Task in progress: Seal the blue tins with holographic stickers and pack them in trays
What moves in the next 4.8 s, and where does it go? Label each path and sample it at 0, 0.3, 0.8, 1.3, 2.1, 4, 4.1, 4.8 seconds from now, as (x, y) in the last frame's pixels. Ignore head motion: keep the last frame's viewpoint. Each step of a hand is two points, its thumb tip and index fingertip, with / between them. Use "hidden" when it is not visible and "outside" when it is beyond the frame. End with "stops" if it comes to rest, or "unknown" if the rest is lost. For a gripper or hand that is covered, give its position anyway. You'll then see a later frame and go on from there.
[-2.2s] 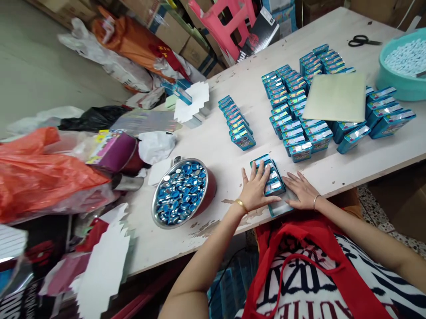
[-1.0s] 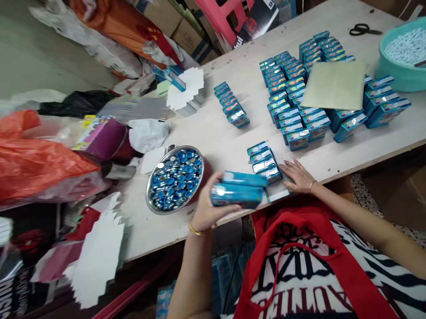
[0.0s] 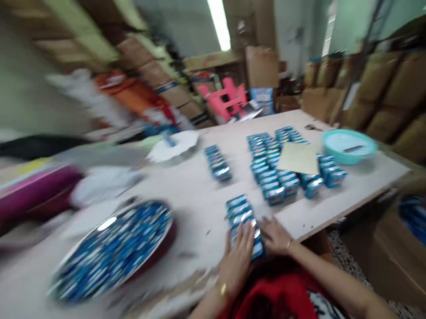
display tray of blue boxes: (244, 226) (244, 226) (244, 226) (244, 226) (244, 226) (249, 225) (250, 226) outside
pair of blue boxes: (250, 244) (249, 251) (249, 251) (249, 251) (249, 251) (253, 243) (253, 243) outside
red metal bowl of blue and silver pieces: (113, 250) (113, 250) (87, 264) (78, 266) (63, 269) stops
clear plastic sleeve: hidden hidden hidden (295, 158) (276, 163) (268, 187) (271, 191) (218, 230)
left hand: (254, 258)/(257, 231) (206, 238)/(184, 221) (152, 254)/(138, 240) unknown
right hand: (262, 245)/(256, 226) (265, 237)/(257, 224) (276, 220)/(270, 207) (292, 165)/(291, 160) (282, 163)/(275, 161) (260, 217)/(260, 223) (259, 217)/(260, 223) (223, 243)/(221, 243)

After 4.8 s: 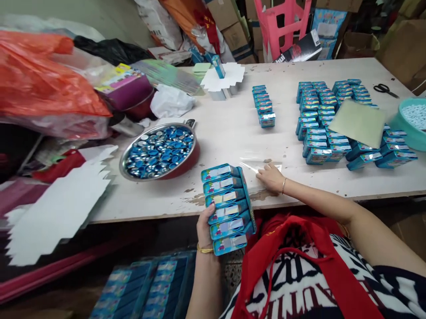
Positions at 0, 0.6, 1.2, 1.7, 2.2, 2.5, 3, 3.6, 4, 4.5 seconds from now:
display tray of blue boxes: (227, 208) (254, 212) (258, 207) (258, 189) (262, 187) (260, 187) (260, 188) (260, 188) (260, 188) (259, 197)
pair of blue boxes: (230, 237) (251, 236) (255, 231) (256, 210) (259, 206) (257, 206) (257, 207) (257, 207) (257, 207) (258, 217)
clear plastic sleeve: (260, 167) (264, 157) (261, 154) (265, 147) (270, 146) (268, 146) (269, 148) (265, 148) (263, 150) (259, 162)
left hand: (217, 203)/(227, 196) (251, 203)/(252, 196) (255, 198)/(255, 189) (256, 182)/(259, 180) (256, 177)/(257, 177) (254, 165)/(255, 159) (255, 159)/(252, 163) (251, 156)/(249, 163) (248, 167)/(246, 172) (247, 187)/(246, 192)
right hand: (262, 177)/(259, 176) (262, 172)/(259, 177) (262, 168)/(258, 171) (271, 161)/(263, 159) (276, 159)/(267, 156) (278, 164)/(272, 157) (279, 158)/(277, 160) (276, 158)/(274, 159) (274, 167)/(275, 165) (273, 184)/(276, 187)

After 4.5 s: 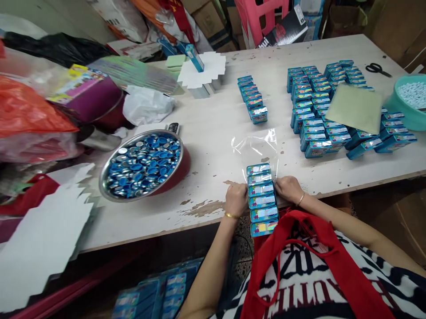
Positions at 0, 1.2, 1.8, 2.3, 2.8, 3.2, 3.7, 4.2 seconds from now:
display tray of blue boxes: (262, 198) (253, 214) (266, 182) (270, 181) (205, 256) outside outside outside
pair of blue boxes: (264, 222) (272, 227) (289, 175) (279, 184) (170, 306) outside (124, 316) (133, 305)
clear plastic sleeve: (256, 161) (250, 211) (264, 180) (270, 178) (208, 247) outside outside outside
left hand: (248, 190)/(248, 195) (280, 243)/(276, 247) (228, 190)/(234, 189) (237, 185)/(237, 194) (165, 272)/(181, 274) outside outside outside
right hand: (275, 183)/(278, 185) (288, 211)/(294, 215) (296, 170)/(301, 177) (297, 166)/(301, 169) unknown

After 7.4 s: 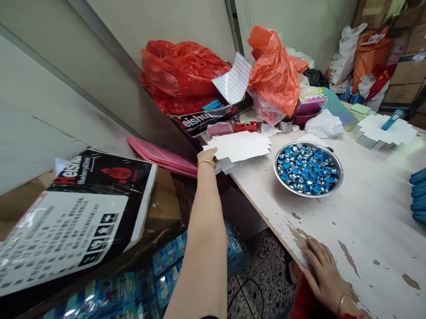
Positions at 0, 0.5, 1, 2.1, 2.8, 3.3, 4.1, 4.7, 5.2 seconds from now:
stack of white die-cut tray blanks: (240, 148) (294, 202) outside outside stops
white and blue cardboard tray blank: (240, 145) (292, 196) (405, 307) outside outside outside outside outside (425, 309)
right hand: (304, 266)/(301, 247) (299, 276)/(304, 240) outside outside outside outside outside outside outside

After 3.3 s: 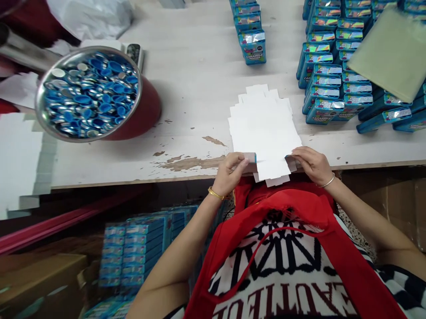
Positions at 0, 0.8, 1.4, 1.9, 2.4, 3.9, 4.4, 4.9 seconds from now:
white and blue cardboard tray blank: (266, 133) (266, 131) (264, 128) (263, 128) (264, 128) (263, 149) stops
left hand: (248, 161)/(247, 165) (258, 151)/(255, 158) (270, 161)/(273, 158) (261, 161)/(237, 136) unknown
right hand: (295, 158)/(288, 157) (291, 169)/(282, 152) (284, 158)/(274, 152) (283, 162)/(270, 155) (274, 157)/(274, 159) (268, 154)/(269, 133) (282, 140)/(279, 138) (279, 136)/(276, 137)

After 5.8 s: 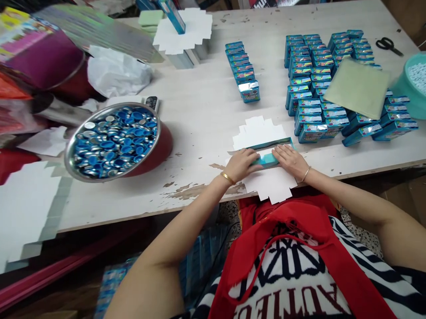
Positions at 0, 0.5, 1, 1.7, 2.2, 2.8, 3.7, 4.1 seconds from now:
right hand: (279, 163)/(271, 156) (278, 163)/(280, 160) (276, 164)/(282, 162) (278, 158)/(270, 150) (277, 189)/(280, 180) (286, 181)/(288, 180) (276, 177)/(278, 178) (286, 174)/(277, 174)

